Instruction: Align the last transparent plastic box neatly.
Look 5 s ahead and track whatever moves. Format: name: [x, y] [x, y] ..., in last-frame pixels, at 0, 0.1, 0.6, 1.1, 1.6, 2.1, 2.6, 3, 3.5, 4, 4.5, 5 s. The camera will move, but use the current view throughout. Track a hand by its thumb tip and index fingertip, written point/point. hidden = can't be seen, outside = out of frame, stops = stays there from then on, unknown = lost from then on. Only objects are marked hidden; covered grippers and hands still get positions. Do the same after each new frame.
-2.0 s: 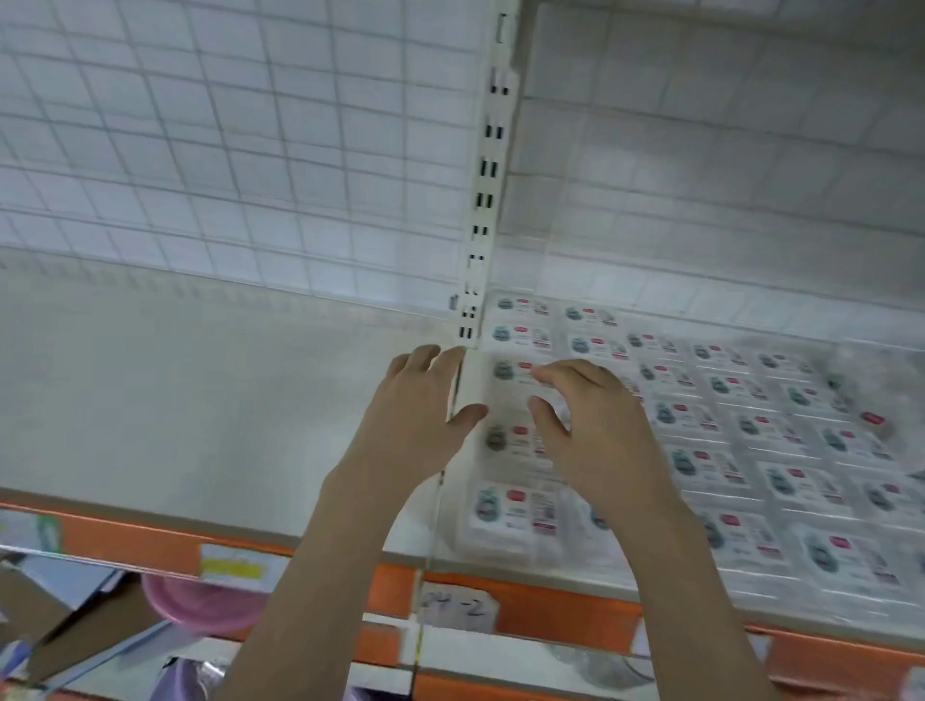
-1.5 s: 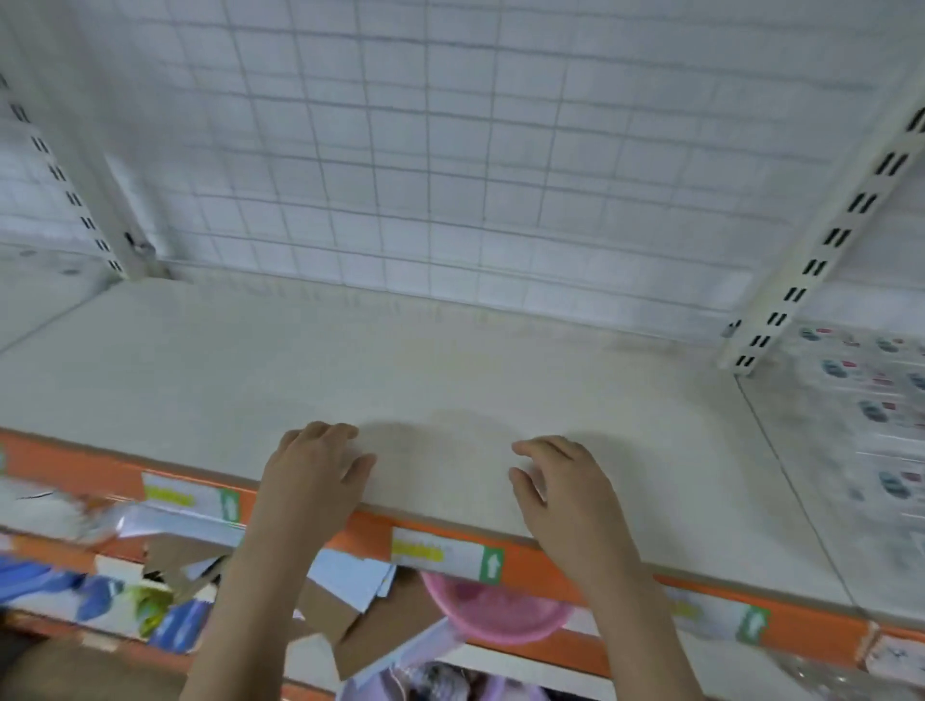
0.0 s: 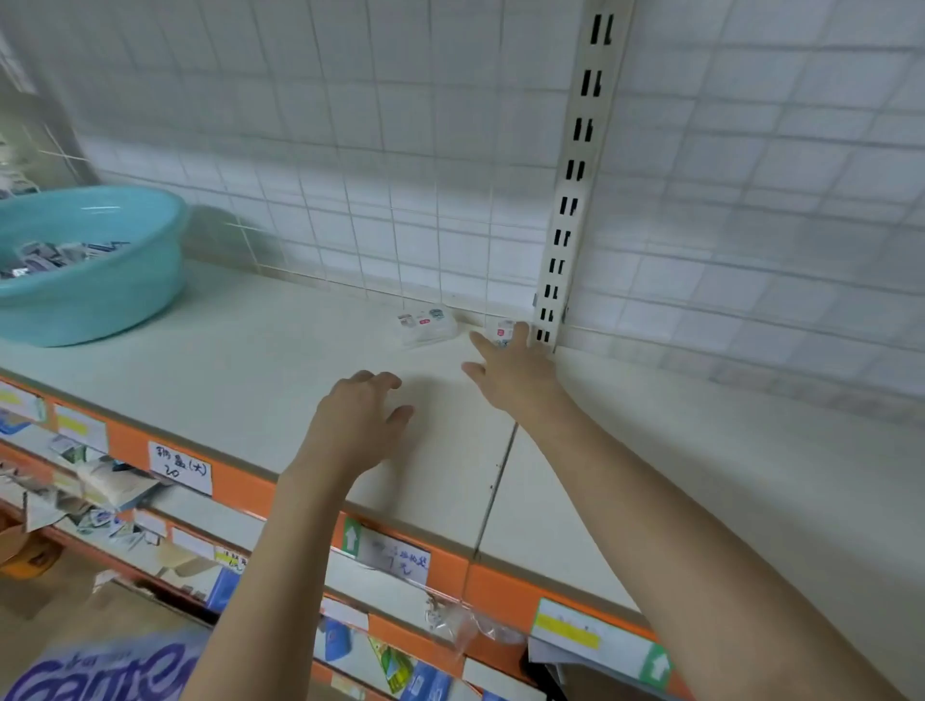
transparent plastic floss box: [428, 327] [428, 327] [430, 323] [601, 407] outside outside hidden hidden outside outside outside outside
transparent plastic floss box: [503, 332] [503, 332] [550, 369] [763, 453] outside outside hidden hidden outside outside outside outside
left hand: [407, 402]/[396, 376] [407, 393]/[396, 366] [432, 341]/[417, 308] [611, 428]/[589, 377] outside outside unknown
right hand: [467, 359]/[477, 330] [466, 360]/[479, 340] [566, 397]/[536, 360] [771, 482]/[777, 422] outside outside unknown

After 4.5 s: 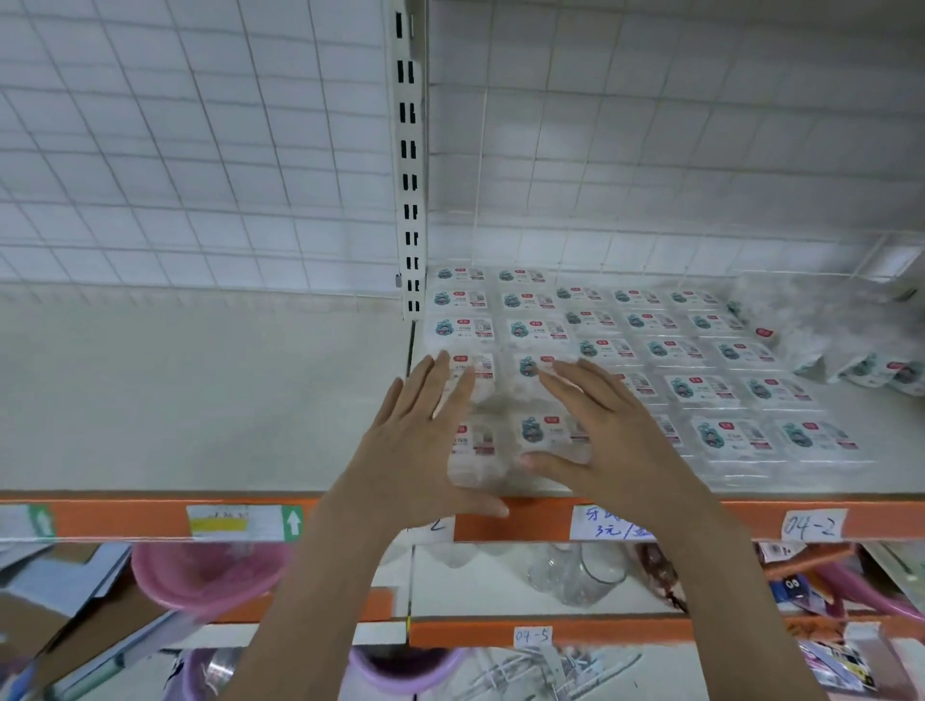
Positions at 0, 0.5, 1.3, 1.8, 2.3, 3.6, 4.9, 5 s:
left hand: [511, 500]/[471, 352] [507, 476]/[468, 347] [493, 478]/[453, 356] [522, 477]/[496, 360] [657, 475]/[638, 373] [672, 466]/[667, 392] [832, 472]/[783, 373] [867, 453]/[819, 363]
right hand: [520, 454]/[535, 376] [541, 468]/[550, 372] [546, 471]/[555, 376] [580, 483]/[604, 382] [671, 486]/[676, 405] [735, 464]/[723, 395] [828, 464]/[821, 386] [865, 457]/[850, 377]

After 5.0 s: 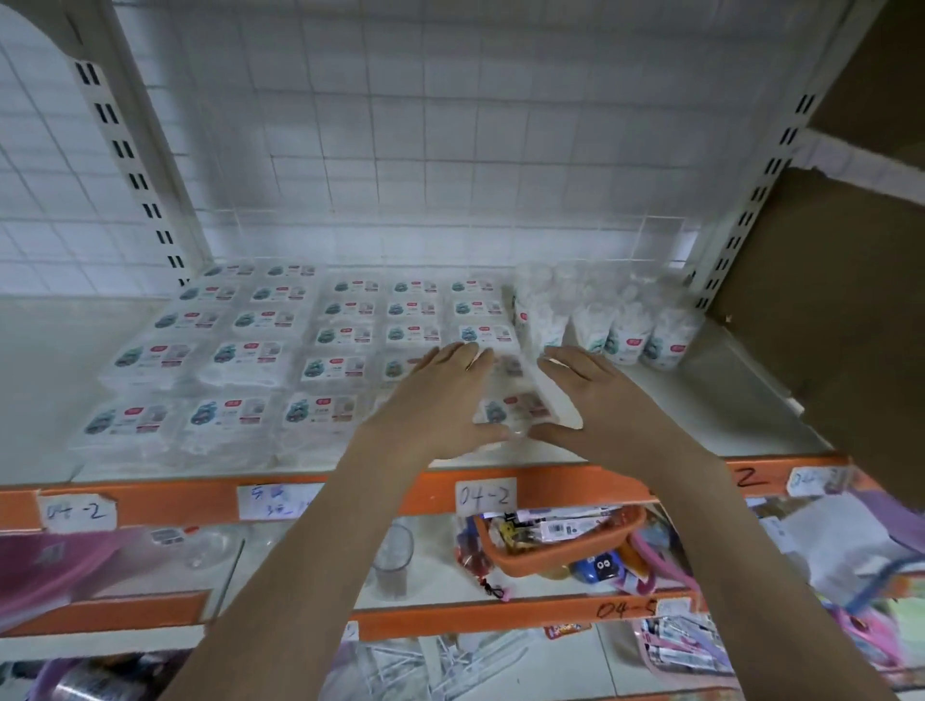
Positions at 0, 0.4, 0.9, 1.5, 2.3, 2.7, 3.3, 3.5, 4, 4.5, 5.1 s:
transparent plastic floss box: [516, 411] [559, 412] [554, 413] [490, 410] [484, 409] [506, 423] [506, 423] [506, 423] [506, 423] [506, 423] hidden
left hand: [517, 419]/[498, 337] [577, 416]/[538, 341] [489, 456]/[461, 363] [447, 439]/[434, 359] [437, 443]/[421, 357] [465, 445]/[438, 347] [574, 334]/[554, 294] [556, 333]/[549, 296] [570, 332]/[552, 282] [605, 323]/[598, 282] [617, 335]/[602, 277]
right hand: [526, 424]/[533, 349] [586, 432]/[567, 373] [570, 439]/[556, 372] [489, 441]/[499, 384] [477, 441]/[479, 368] [498, 433]/[500, 354] [605, 341]/[598, 293] [597, 333]/[584, 294] [590, 349]/[587, 294] [623, 342]/[614, 299] [641, 332]/[635, 277]

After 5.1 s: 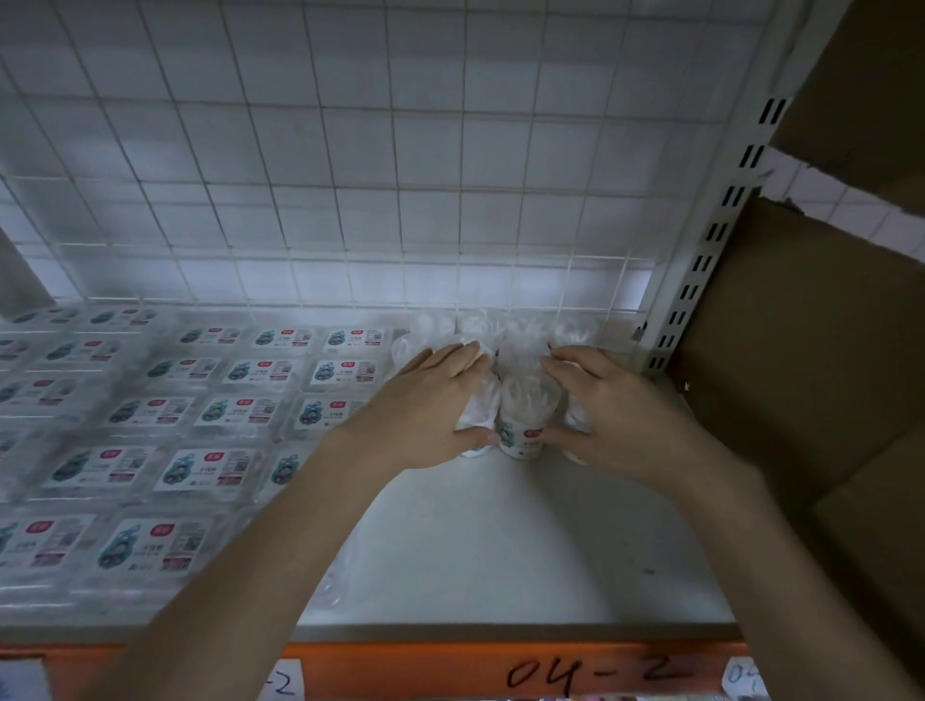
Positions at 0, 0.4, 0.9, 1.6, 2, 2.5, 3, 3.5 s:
left hand: [503, 426]/[495, 341] [542, 416]/[543, 344] [519, 444]/[483, 326] [485, 373]/[452, 328] [487, 374]/[451, 328] [482, 357]/[464, 315] [478, 348]/[469, 317] [475, 337]/[447, 308]
right hand: [532, 425]/[534, 345] [594, 438]/[575, 376] [543, 432]/[557, 339] [531, 370]/[523, 333] [526, 371]/[520, 335] [533, 364]/[522, 327] [551, 342]/[547, 312] [546, 339]/[541, 315]

